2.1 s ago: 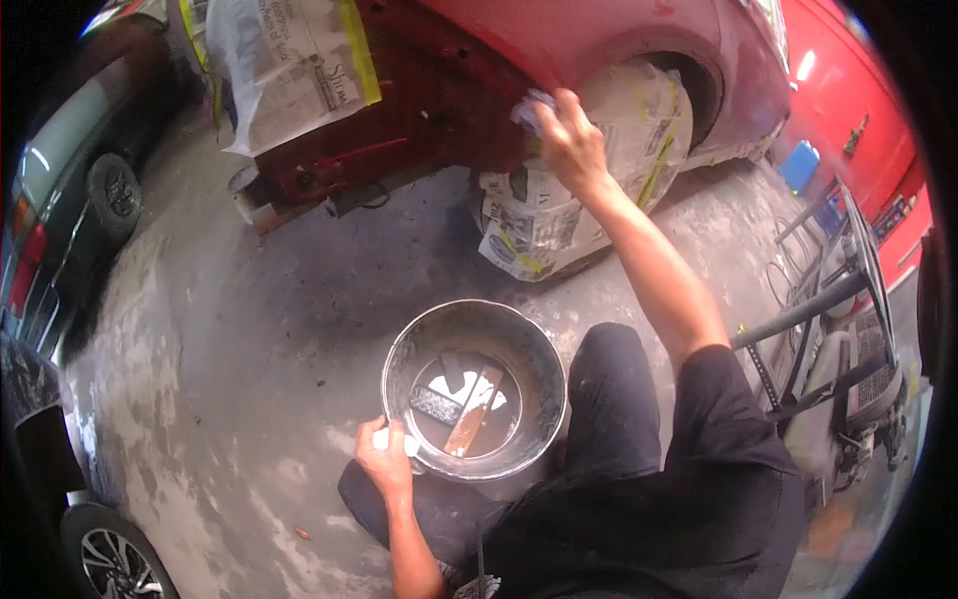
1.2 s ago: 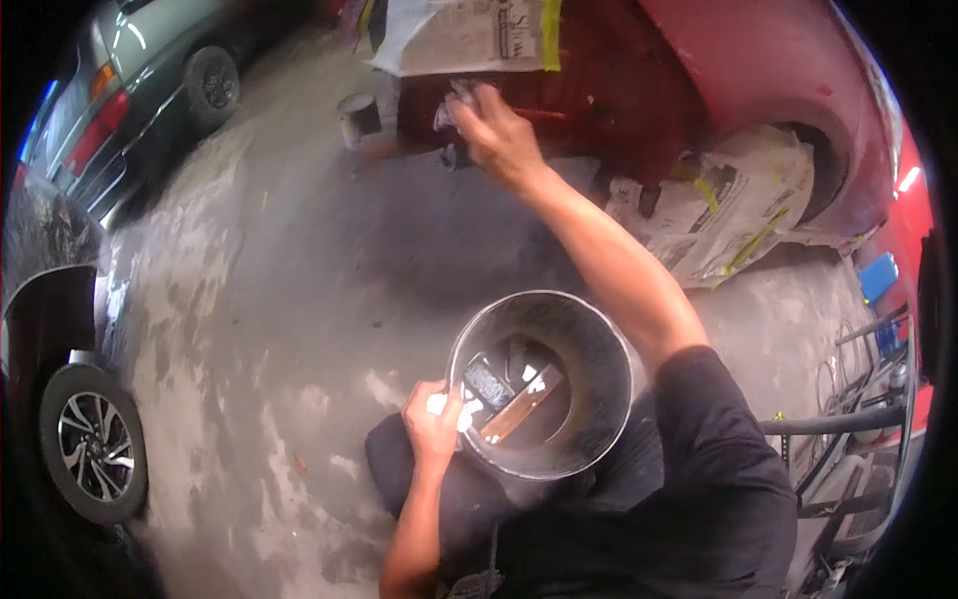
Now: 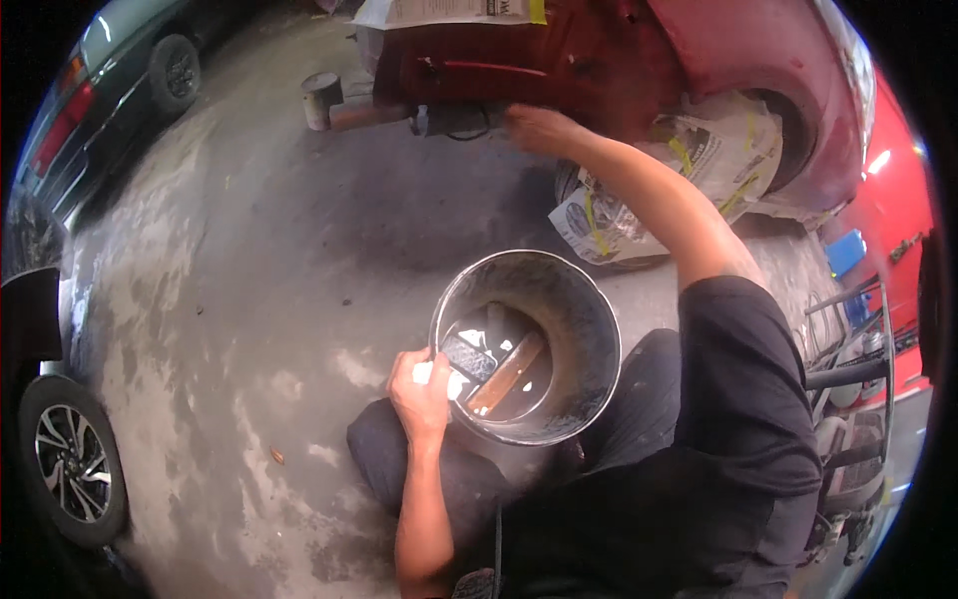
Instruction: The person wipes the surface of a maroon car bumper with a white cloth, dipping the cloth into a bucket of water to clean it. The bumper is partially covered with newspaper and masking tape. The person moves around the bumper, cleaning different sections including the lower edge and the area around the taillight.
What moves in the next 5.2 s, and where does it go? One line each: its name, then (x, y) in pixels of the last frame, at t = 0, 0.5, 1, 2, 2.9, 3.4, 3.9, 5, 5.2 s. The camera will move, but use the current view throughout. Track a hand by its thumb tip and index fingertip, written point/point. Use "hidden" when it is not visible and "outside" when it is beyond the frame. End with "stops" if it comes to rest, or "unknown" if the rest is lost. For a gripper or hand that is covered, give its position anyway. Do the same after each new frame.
round grey bucket: (525, 347) (518, 349) (517, 350) (465, 354) (470, 365) stops
small crumpled greyish rag: (445, 115) (604, 120) (604, 130) (618, 249) (767, 514) (872, 479) (881, 439) hidden hidden
large white wiping cloth: (434, 377) (427, 379) (428, 380) (438, 458) (462, 589) (591, 480) (831, 262) (786, 109) (787, 93)
left hand: (434, 358)/(424, 355) (432, 360)/(420, 357) (432, 360)/(421, 357) (421, 418)/(409, 393) (493, 520)/(475, 533) (621, 452)/(609, 441) (837, 256)/(825, 254) (779, 114)/(785, 130) (780, 89)/(789, 111)
right hand: (514, 133)/(513, 126) (627, 143)/(614, 120) (620, 148)/(611, 123) (635, 256)/(624, 247) (771, 515)/(768, 514) (873, 491)/(877, 487) (875, 462)/(885, 448) (751, 488)/(733, 490) (749, 490)/(733, 490)

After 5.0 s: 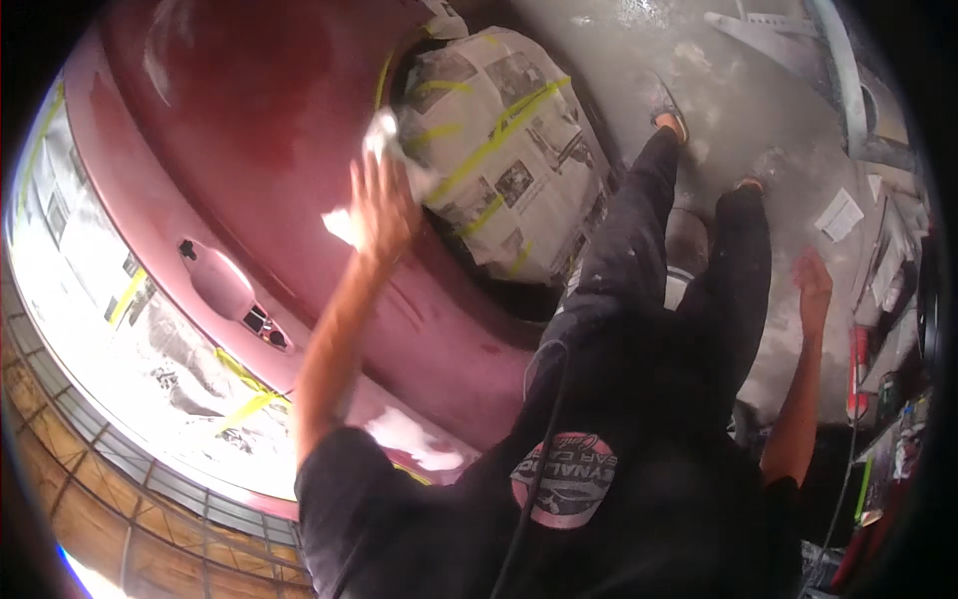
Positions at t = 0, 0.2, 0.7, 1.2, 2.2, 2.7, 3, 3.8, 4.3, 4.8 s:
large white wiping cloth: (371, 180) (403, 238) (384, 89) (394, 49) (500, 315) (448, 291) (404, 242) (486, 321) (533, 318) (550, 317)
left hand: (406, 190)/(393, 152) (422, 253)/(411, 212) (409, 85)/(401, 61) (426, 70)/(421, 66) (519, 325)/(523, 307) (471, 297)/(471, 276) (442, 261)/(440, 238) (521, 333)/(519, 314) (548, 333)/(549, 327) (563, 334)/(561, 330)
right hand: (805, 262)/(804, 247) (816, 242)/(814, 228) (794, 275)/(793, 264) (786, 278)/(786, 269) (829, 296)/(829, 279) (820, 283)/(820, 265) (852, 289)/(851, 272) (841, 302)/(839, 288) (837, 304)/(836, 287) (825, 285)/(822, 270)

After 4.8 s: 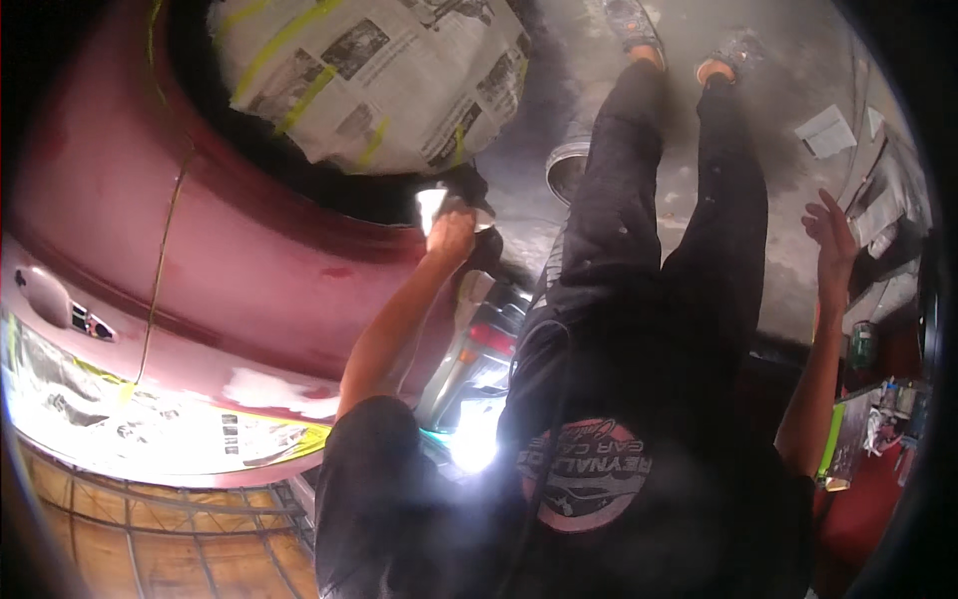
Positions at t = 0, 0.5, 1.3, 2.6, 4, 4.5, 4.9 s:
large white wiping cloth: (446, 211) (292, 192) (406, 234) (405, 431) (262, 463) (246, 449) (235, 460)
left hand: (464, 231)/(462, 226) (346, 213)/(345, 181) (426, 251)/(419, 221) (399, 434)/(390, 425) (267, 462)/(264, 469) (243, 457)/(243, 452) (230, 474)/(231, 463)
right hand: (826, 213)/(821, 191) (820, 201)/(818, 180) (839, 190)/(833, 164) (676, 44)/(653, 24) outside outside outside

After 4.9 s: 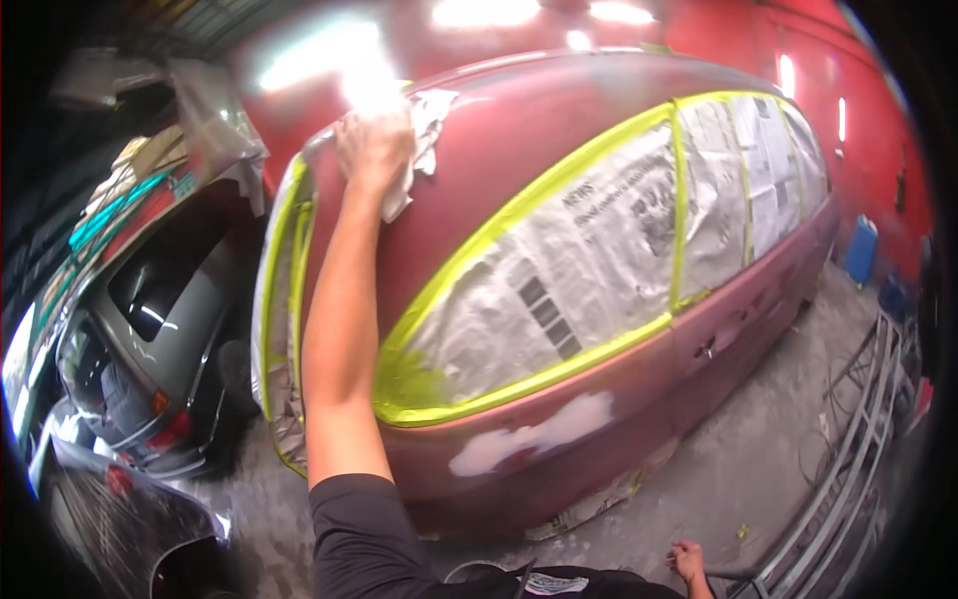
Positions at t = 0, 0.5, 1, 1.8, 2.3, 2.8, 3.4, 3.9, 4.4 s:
large white wiping cloth: (407, 138) (462, 173) (367, 457) (446, 513) (488, 489) (580, 405) (587, 462) (724, 356) (759, 298)
left hand: (410, 109)/(400, 117) (458, 163)/(427, 143) (371, 439)/(337, 434) (438, 508)/(425, 521) (459, 487)/(444, 502) (606, 405)/(588, 385) (585, 474)/(608, 452) (712, 369)/(734, 350) (765, 304)/(770, 282)
right hand: (677, 553)/(673, 549) (687, 525)/(680, 524) (724, 534)/(718, 536) (712, 514)/(709, 513) (701, 531)/(690, 531) (719, 556)/(713, 554) (700, 547)/(698, 543) (714, 566)/(711, 563) (723, 544)/(720, 539)

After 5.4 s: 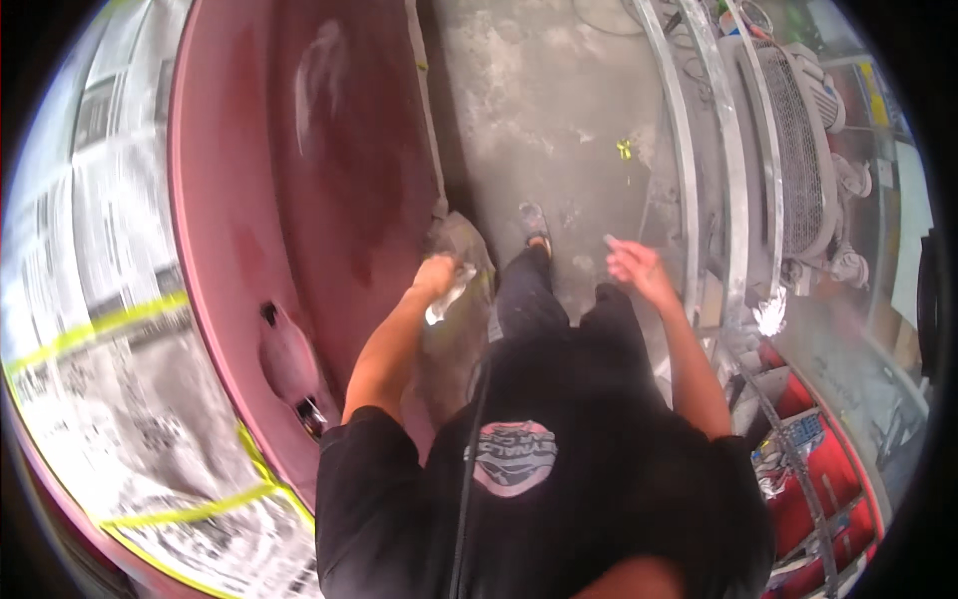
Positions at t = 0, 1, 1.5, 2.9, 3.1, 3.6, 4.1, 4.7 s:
large white wiping cloth: (449, 291) (582, 485) (553, 545) (406, 564) (369, 579) (305, 549) (345, 566) (322, 525)
left hand: (452, 265)/(456, 262) (577, 492)/(572, 475) (550, 560)/(544, 553) (405, 573)/(400, 568) (372, 581)/(364, 578) (303, 553)/(297, 547) (342, 569)/(329, 565) (329, 530)/(323, 524)
right hand: (620, 253)/(610, 245) (572, 481)/(577, 473) (535, 542)/(540, 534) (412, 560)/(409, 553) (432, 545)/(432, 537) (495, 505)/(497, 499) (478, 518)/(481, 512) (493, 535)/(497, 526)

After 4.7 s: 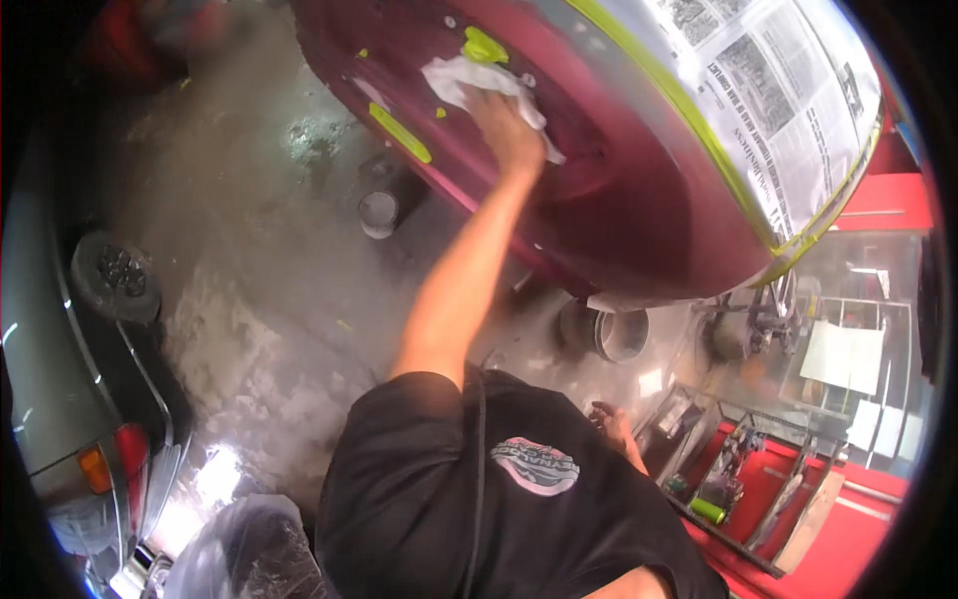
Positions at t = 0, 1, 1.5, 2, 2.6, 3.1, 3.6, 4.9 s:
large white wiping cloth: (488, 96) (399, 94) (518, 206) (532, 231) (496, 196) (588, 277) (638, 236) (608, 277)
left hand: (535, 116)/(521, 100) (414, 95)/(415, 97) (527, 206)/(515, 187) (544, 222)/(513, 203) (508, 195)/(501, 188) (578, 259)/(570, 247) (665, 244)/(649, 208) (608, 282)/(605, 268)
right hand: (602, 415)/(595, 409) (600, 422)/(596, 413) (608, 404)/(602, 396) (608, 423)/(605, 417) (601, 413)/(592, 403) (629, 416)/(624, 407) (629, 422)/(621, 416) (633, 434)/(625, 427)

